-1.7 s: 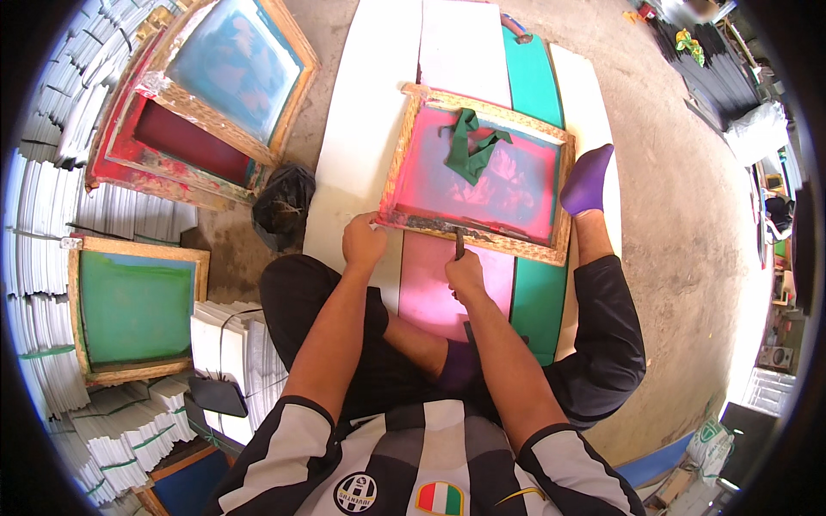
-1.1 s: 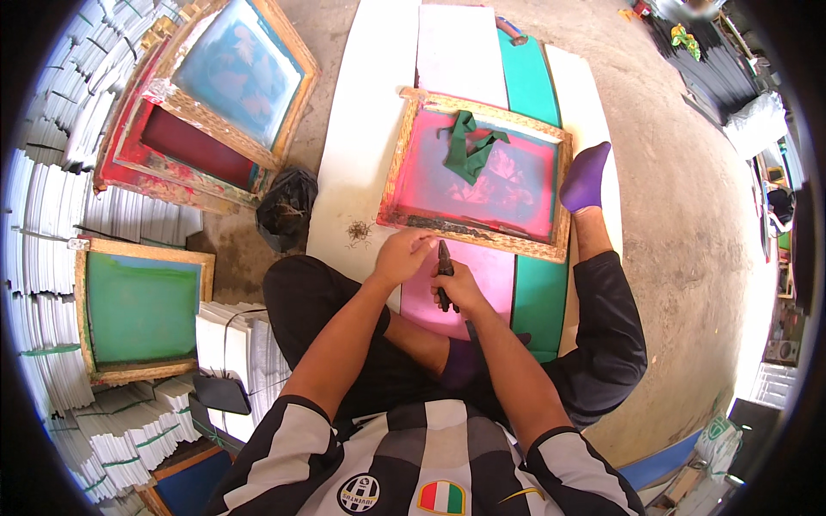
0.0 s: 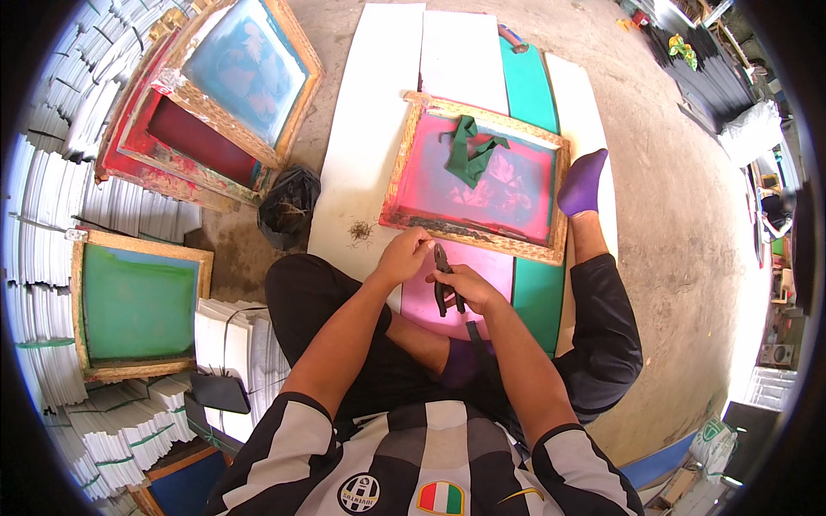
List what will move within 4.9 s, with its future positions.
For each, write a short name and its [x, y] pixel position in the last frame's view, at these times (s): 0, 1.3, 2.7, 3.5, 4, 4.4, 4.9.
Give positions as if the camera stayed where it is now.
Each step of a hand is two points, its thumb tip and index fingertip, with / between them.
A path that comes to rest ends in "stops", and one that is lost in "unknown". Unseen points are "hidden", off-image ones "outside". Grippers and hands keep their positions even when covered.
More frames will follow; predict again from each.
black-handled pliers: [444, 272] [466, 256] [444, 275] [473, 257] [482, 256] [470, 254] [451, 269]
left hand: [429, 243]/[426, 243] [382, 221]/[372, 224] [429, 252]/[430, 248] [356, 229]/[347, 230] [364, 226]/[350, 231] [372, 223]/[366, 219] [428, 247]/[431, 240]
right hand: [436, 273]/[429, 282] [459, 261]/[460, 264] [434, 287]/[429, 282] [465, 258]/[467, 262] [470, 258]/[475, 262] [466, 258]/[467, 262] [445, 274]/[447, 282]

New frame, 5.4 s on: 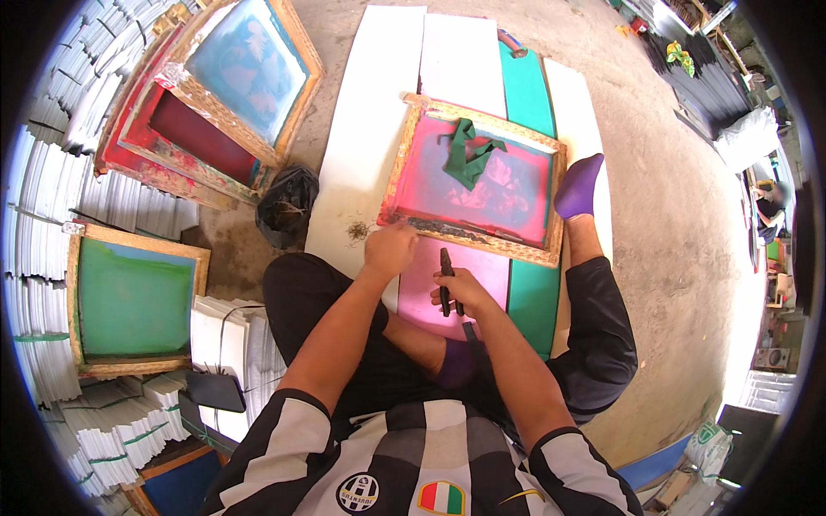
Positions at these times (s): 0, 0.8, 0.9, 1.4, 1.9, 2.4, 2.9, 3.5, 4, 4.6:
black-handled pliers: [448, 275] [457, 261] [457, 261] [452, 265] [435, 275] [459, 264] [460, 260] [455, 260] [439, 268] [451, 268]
left hand: [411, 240]/[409, 238] [365, 229]/[358, 225] [376, 230]/[369, 225] [378, 233]/[372, 228] [419, 252]/[425, 245] [380, 229]/[374, 231] [357, 224]/[345, 225] [377, 225]/[370, 220] [419, 243]/[422, 234] [400, 230]/[398, 229]
right hand: [436, 278]/[437, 282] [451, 264]/[451, 271] [453, 266]/[452, 273] [442, 272]/[441, 272] [425, 288]/[423, 283] [448, 267]/[448, 268] [449, 261]/[452, 265] [447, 266]/[447, 270] [430, 278]/[425, 274] [439, 274]/[438, 271]

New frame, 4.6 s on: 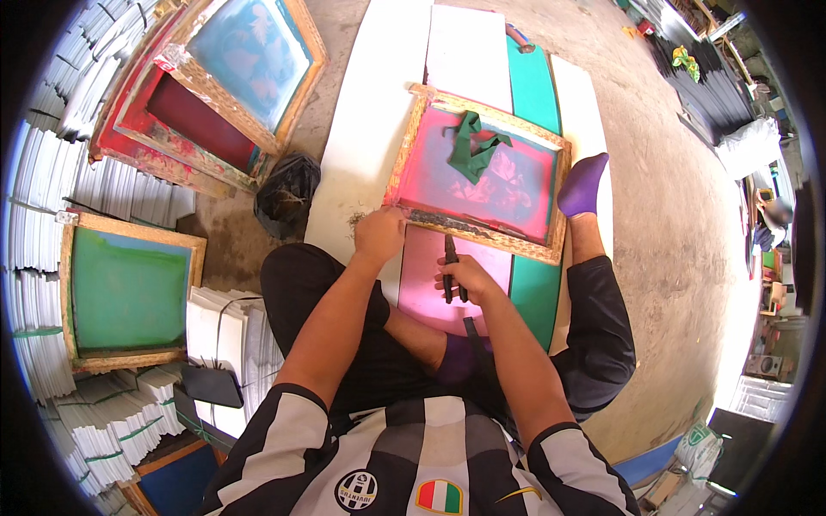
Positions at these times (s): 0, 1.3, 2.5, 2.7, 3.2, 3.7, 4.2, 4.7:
left hand: [401, 222]/[399, 222] [388, 215]/[385, 216] [380, 207]/[375, 212] [376, 205]/[370, 212] [376, 208]/[370, 213] [354, 202]/[348, 210] [418, 234]/[421, 225] [398, 225]/[399, 223]

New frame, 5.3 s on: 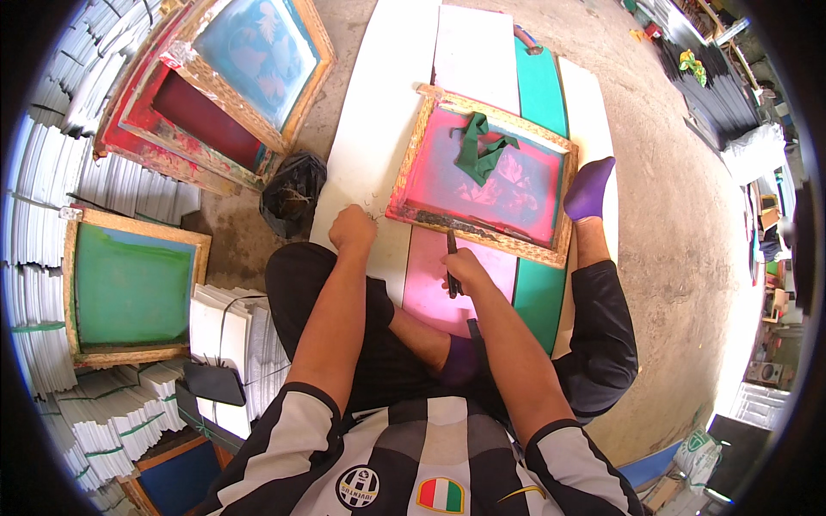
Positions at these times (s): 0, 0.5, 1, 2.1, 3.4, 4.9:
black-handled pliers: [453, 257] [455, 257] [452, 256] [426, 244] [456, 255] [463, 254]
left hand: [365, 220]/[360, 215] [386, 227]/[383, 221] [388, 226]/[386, 222] [415, 216]/[417, 217] [386, 219]/[375, 211] [385, 223]/[381, 217]
right hand: [442, 260]/[444, 266] [444, 256]/[447, 261] [446, 259]/[444, 262] [420, 255]/[422, 248] [445, 260]/[449, 263] [455, 257]/[453, 259]

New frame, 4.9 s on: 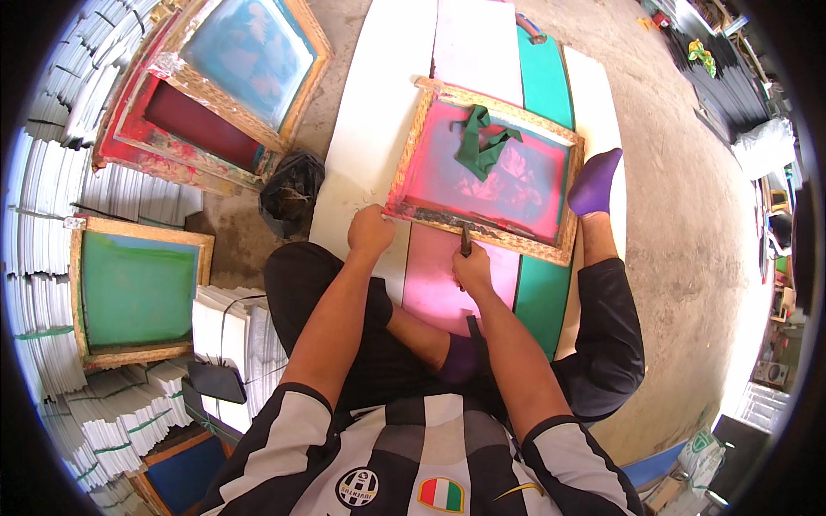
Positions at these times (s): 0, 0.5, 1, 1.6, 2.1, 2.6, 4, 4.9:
black-handled pliers: [466, 250] [446, 262] [468, 255] [468, 250] [463, 246] [446, 262] [463, 245] [440, 263]
left hand: [386, 219]/[382, 214] [437, 235]/[434, 231] [379, 212]/[371, 212] [378, 212]/[375, 204] [386, 217]/[386, 207] [430, 242]/[433, 236] [382, 224]/[380, 220] [418, 239]/[421, 230]
right hand: [457, 253]/[456, 256] [439, 269]/[435, 266] [457, 261]/[458, 258] [461, 254]/[462, 255] [461, 253]/[463, 250] [441, 272]/[441, 268] [458, 255]/[459, 257] [436, 271]/[436, 269]

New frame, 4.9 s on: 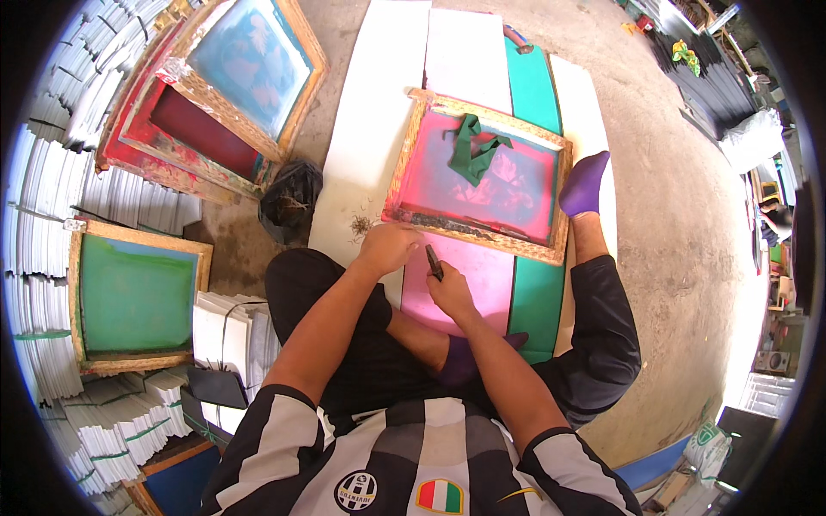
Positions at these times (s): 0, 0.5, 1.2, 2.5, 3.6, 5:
black-handled pliers: [436, 268] [444, 270] [470, 254] [435, 269] [460, 254] [432, 267]
left hand: [414, 245]/[417, 236] [418, 241]/[416, 237] [356, 229]/[353, 227] [419, 248]/[419, 243] [373, 228]/[367, 226] [424, 239]/[420, 237]
right hand: [432, 275]/[433, 274] [436, 275]/[435, 272] [459, 248]/[463, 253] [426, 277]/[426, 276] [448, 252]/[453, 255] [422, 282]/[424, 264]

